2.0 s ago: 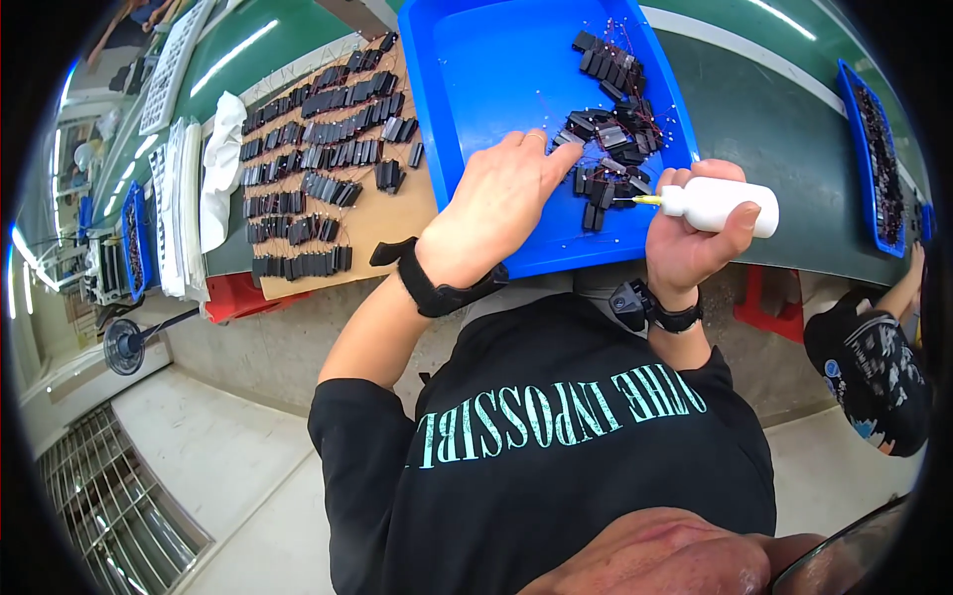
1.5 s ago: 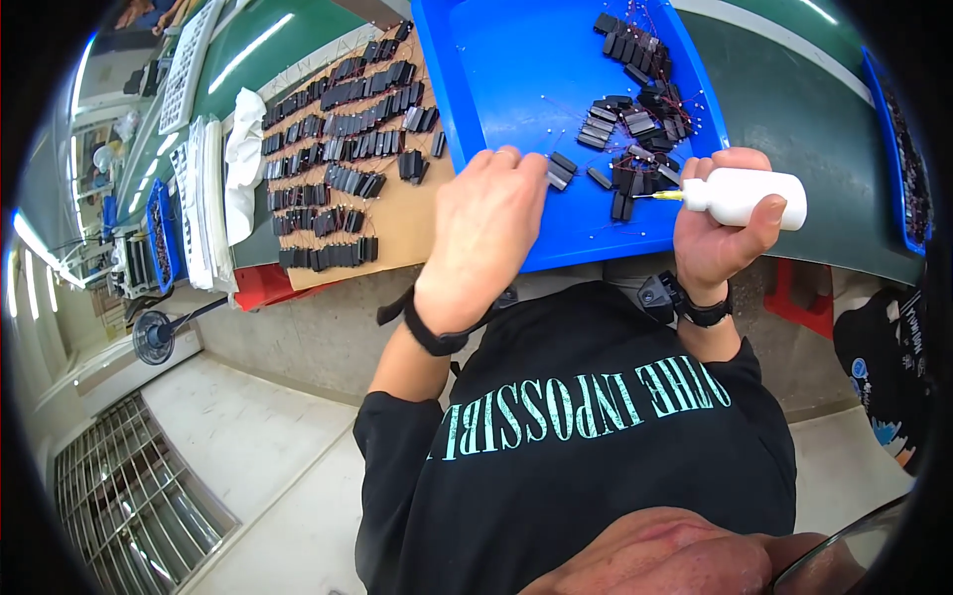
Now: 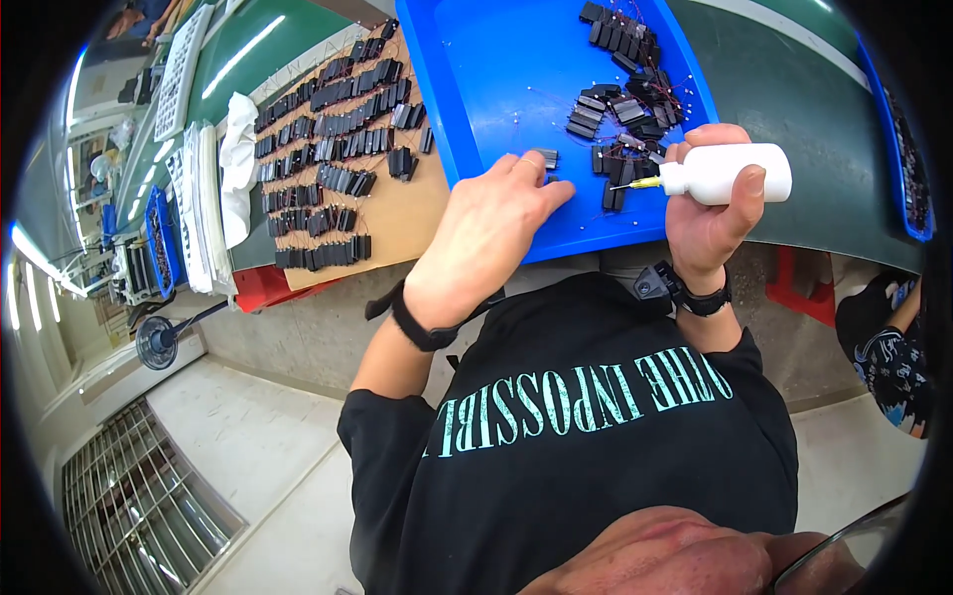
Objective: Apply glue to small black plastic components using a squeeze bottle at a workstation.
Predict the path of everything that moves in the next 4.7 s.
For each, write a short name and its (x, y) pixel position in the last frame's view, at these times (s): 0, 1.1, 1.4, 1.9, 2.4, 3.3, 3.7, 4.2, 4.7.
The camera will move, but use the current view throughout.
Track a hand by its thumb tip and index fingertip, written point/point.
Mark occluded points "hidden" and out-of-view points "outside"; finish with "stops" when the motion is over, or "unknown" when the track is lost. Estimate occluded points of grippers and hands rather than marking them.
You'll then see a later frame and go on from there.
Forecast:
white squeeze glue bottle: (730, 174) (721, 175) (713, 173) (718, 182) (727, 187) (727, 179) (692, 165) (659, 179) (590, 149)
bunch of black wired components: (548, 162) hidden hidden (536, 145) (540, 150) (523, 142) (487, 163) (521, 184) (524, 185)
left hand: (533, 200)/(545, 190) (537, 180)/(553, 143) (524, 177)/(536, 157) (539, 176)/(512, 182) (548, 149)/(512, 155) (523, 166)/(511, 141) (508, 167)/(523, 141) (535, 190)/(508, 115) (538, 199)/(490, 108)
right hand: (761, 174)/(696, 137) (752, 170)/(691, 138) (746, 171)/(684, 138) (750, 176)/(689, 145) (753, 185)/(693, 154) (754, 177)/(690, 152) (723, 155)/(660, 136) (661, 179)/(640, 127) (540, 172)/(592, 77)

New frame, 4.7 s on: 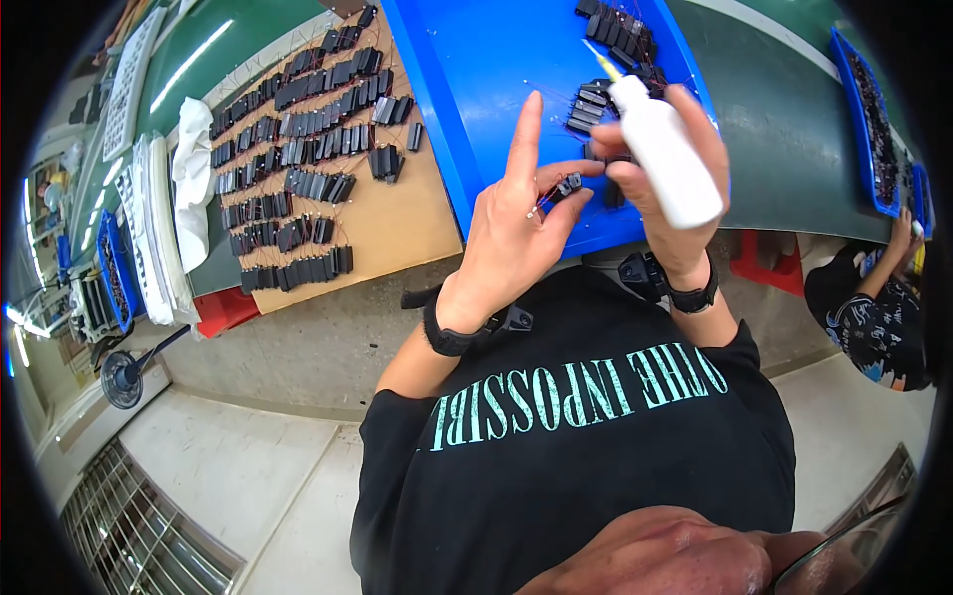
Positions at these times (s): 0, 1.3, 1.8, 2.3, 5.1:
white squeeze glue bottle: (669, 158) (763, 185) (760, 178) (689, 138) (747, 144)
bunch of black wired components: (564, 187) hidden (576, 161) (570, 166) hidden
left hand: (577, 202)/(525, 100) (607, 169)/(588, 163) (595, 172)/(585, 162) (585, 170)/(588, 152) unknown
right hand: (610, 177)/(672, 83) (734, 175)/(760, 126) (730, 174)/(754, 118) (636, 137)/(680, 75) (724, 143)/(706, 89)

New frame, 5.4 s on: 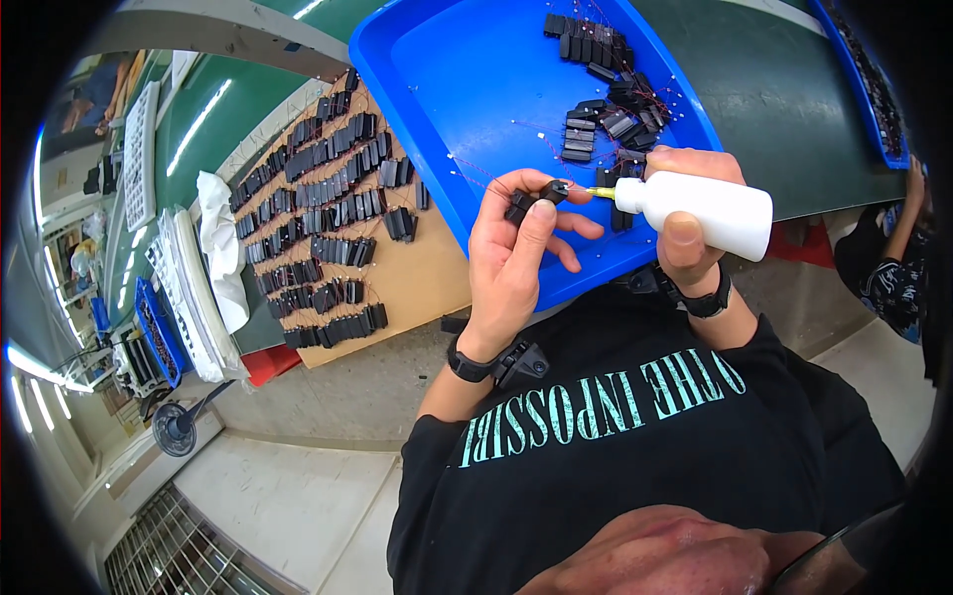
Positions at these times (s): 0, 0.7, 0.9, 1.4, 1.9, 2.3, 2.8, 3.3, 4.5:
white squeeze glue bottle: (700, 211) (651, 258) (640, 262) (629, 257) (632, 255) (635, 254) (633, 254) (620, 281) (620, 273)
right hand: (663, 221)/(656, 155) (618, 290)/(625, 191) (601, 291)/(610, 199) (588, 277)/(593, 200) (592, 272)/(591, 201) (598, 268)/(593, 203) (596, 271)/(591, 204) (582, 311)/(592, 219) (585, 288)/(582, 220)

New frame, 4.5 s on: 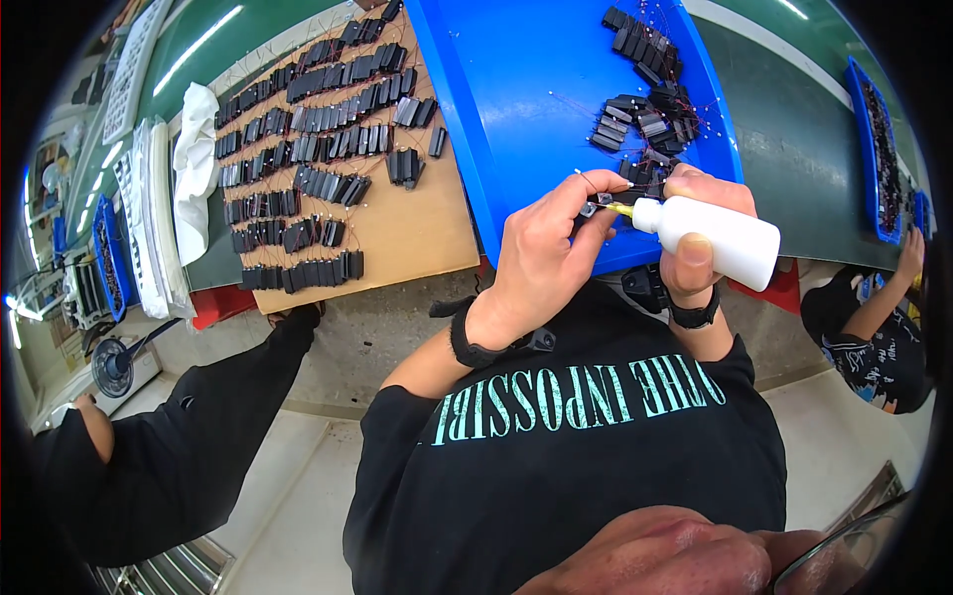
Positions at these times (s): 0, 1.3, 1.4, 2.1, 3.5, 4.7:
white squeeze glue bottle: (712, 239) (664, 283) (658, 283) (669, 270) (699, 205) (722, 344)
bunch of black wired components: (594, 204) (594, 202) (593, 203) (601, 206) (576, 194) (356, 308)
left hand: (611, 215)/(616, 187) (607, 216)/(611, 187) (604, 217)/(609, 187) (591, 215)/(606, 184) (609, 203)/(610, 168) (354, 336)/(334, 337)
right hand: (680, 245)/(675, 181) (640, 243)/(679, 210) (635, 246)/(671, 213) (619, 252)/(674, 212) (661, 196)/(715, 142) (673, 346)/(738, 261)

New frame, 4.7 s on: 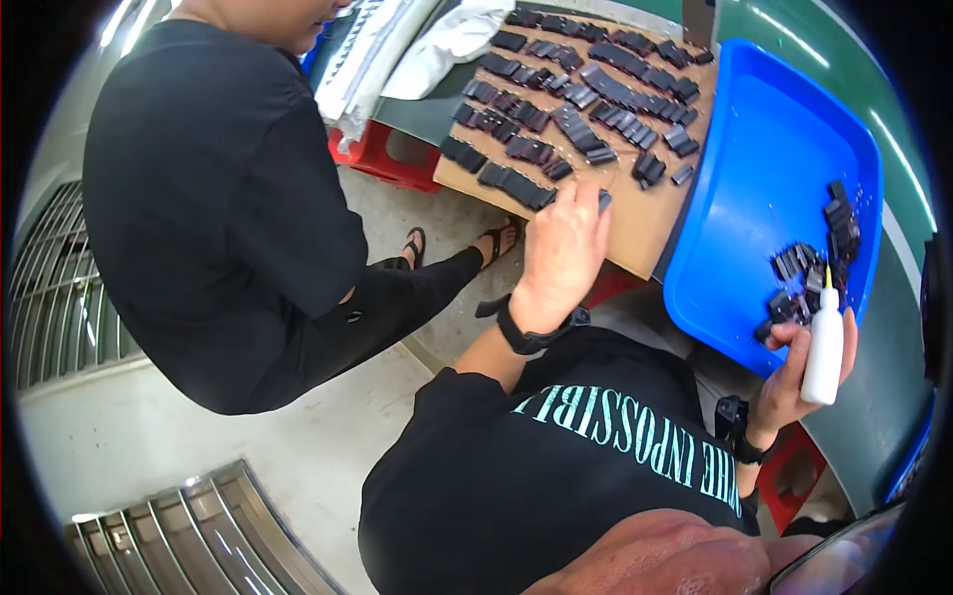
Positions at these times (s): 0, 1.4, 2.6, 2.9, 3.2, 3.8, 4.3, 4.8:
white squeeze glue bottle: (823, 351) (821, 325) (880, 353) (879, 351) (877, 349) (862, 347) (855, 334) (855, 331)
bunch of black wired components: (602, 201) (599, 182) (577, 168) stops
left hand: (606, 210)/(592, 200) (611, 195)/(599, 168) (799, 227)/(809, 216) (812, 269)/(818, 262) (802, 260)/(809, 254) (802, 275)/(809, 257) (805, 276)/(816, 258) (806, 277)/(817, 259)
right hand: (803, 332)/(846, 309) (803, 307)/(842, 283) (881, 355)/(890, 315) (881, 353)/(889, 313) (880, 351)/(888, 312) (864, 352)/(869, 308) (844, 323)/(850, 295) (841, 319)/(853, 290)

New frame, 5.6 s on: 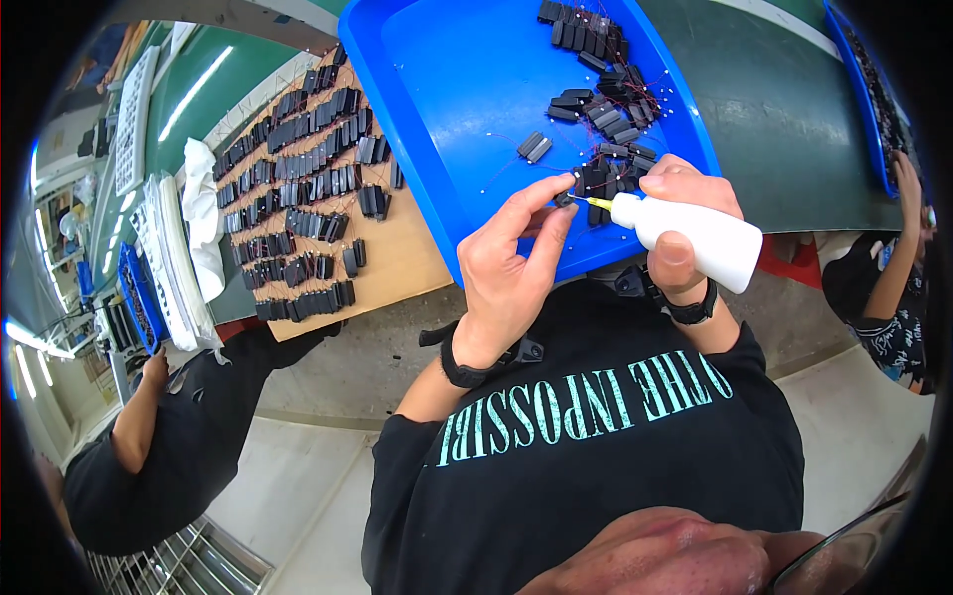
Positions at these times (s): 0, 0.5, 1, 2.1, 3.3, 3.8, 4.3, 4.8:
white squeeze glue bottle: (692, 239) (688, 241) (685, 236) (655, 322) (760, 250) (768, 262) (768, 280) (690, 238)
small black wired component: (563, 198) hidden hidden (353, 315) (364, 267) stops
small black wired component: (535, 147) (535, 147) (535, 147) (535, 147) hidden (505, 92) (499, 105) (506, 110)
right hand: (644, 232)/(637, 188) (647, 238)/(636, 186) (644, 239)/(633, 183) (664, 347)/(624, 256) (778, 262)/(721, 192) (785, 267)/(728, 195) (731, 292)/(782, 169) (599, 256)/(721, 134)

